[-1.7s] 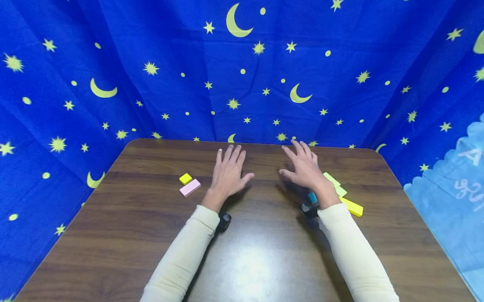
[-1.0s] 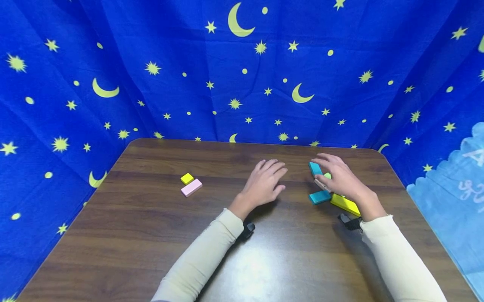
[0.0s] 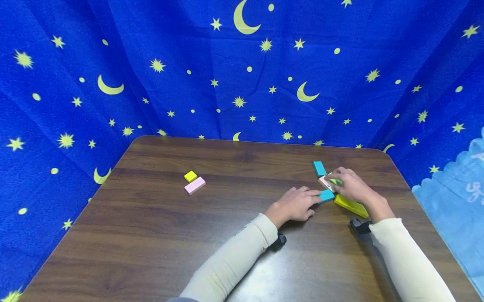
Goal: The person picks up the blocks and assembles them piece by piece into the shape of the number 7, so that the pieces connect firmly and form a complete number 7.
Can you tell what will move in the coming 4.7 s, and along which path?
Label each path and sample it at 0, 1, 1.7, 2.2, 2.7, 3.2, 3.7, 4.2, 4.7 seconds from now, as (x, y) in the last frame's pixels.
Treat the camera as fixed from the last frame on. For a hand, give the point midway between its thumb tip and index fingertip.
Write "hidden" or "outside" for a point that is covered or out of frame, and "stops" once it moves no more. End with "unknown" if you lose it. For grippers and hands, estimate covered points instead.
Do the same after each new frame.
teal rectangular block: (325, 196) (315, 206) (314, 206) (308, 207) (307, 207) (296, 205) (269, 206) (259, 210) (246, 221)
left hand: (318, 206) (315, 207) (315, 209) (309, 209) (308, 210) (298, 207) (273, 207) (262, 210) (250, 222)

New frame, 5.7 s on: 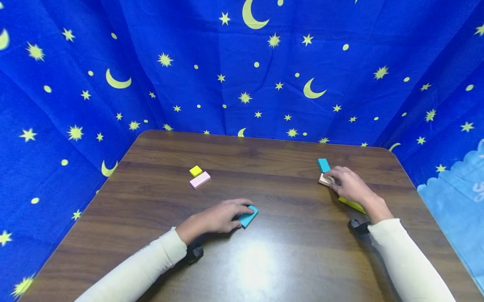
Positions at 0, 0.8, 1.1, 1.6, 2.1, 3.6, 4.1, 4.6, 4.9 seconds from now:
natural wood block: (327, 181) (326, 183) (324, 183) (318, 177) (304, 176) (268, 194) (266, 199) (264, 204) (263, 204)
right hand: (327, 181) (322, 182) (321, 181) (315, 175) (303, 174) (268, 193) (266, 198) (262, 203) (261, 203)

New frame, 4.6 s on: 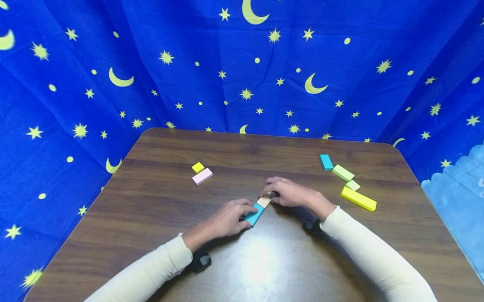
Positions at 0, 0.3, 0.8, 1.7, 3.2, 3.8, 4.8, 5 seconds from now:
teal rectangular block: (326, 162) (326, 162) (326, 162) (326, 162) (326, 162) (319, 162) (316, 163) (315, 163)
left hand: (254, 218) (254, 219) (256, 212) stops
right hand: (263, 199) (262, 199) (267, 194) (301, 180) (326, 159) (318, 162) (313, 164) (312, 164)

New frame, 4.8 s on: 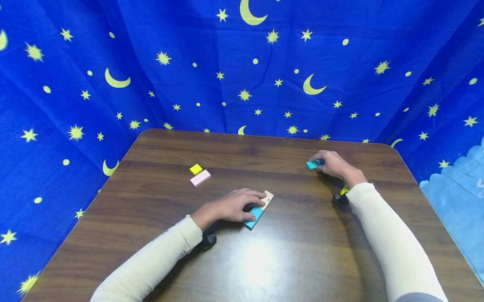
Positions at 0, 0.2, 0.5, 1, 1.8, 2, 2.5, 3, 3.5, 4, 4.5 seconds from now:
teal rectangular block: (315, 164) (313, 165) (310, 164) (303, 164) (288, 171) (284, 174) (276, 183) (274, 186) stops
right hand: (312, 165) (310, 165) (307, 164) (300, 164) (286, 171) (281, 174) (273, 183) (271, 187) stops

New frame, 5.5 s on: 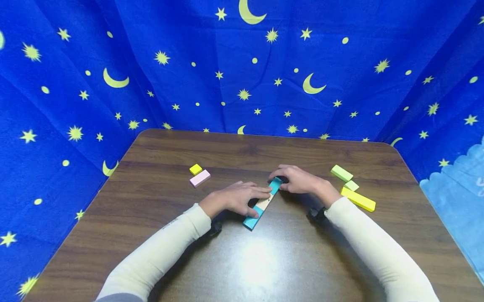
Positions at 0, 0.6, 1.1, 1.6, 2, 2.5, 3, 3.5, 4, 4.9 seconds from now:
long yellow block: (358, 199) (358, 199) (358, 199) (358, 199) (358, 199) (354, 196) (353, 197) (351, 197) (350, 190) (318, 169)
right hand: (272, 183) (325, 157) (333, 168) (335, 169) (348, 180) (348, 197) (347, 196) (346, 196) (345, 190) (314, 169)

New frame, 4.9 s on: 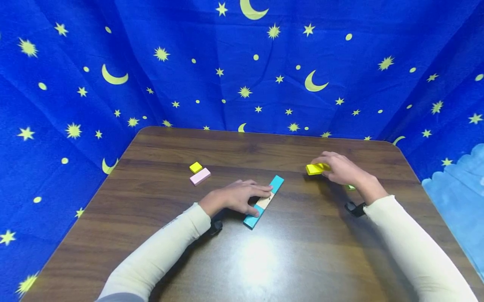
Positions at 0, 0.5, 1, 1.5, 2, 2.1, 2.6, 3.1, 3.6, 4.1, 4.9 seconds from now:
long yellow block: (320, 169) (297, 166) (290, 170) stops
right hand: (316, 168) (294, 166) (290, 168) (287, 170) (285, 170) (284, 170) (284, 171) (284, 171) (283, 171) (284, 171) (346, 185)

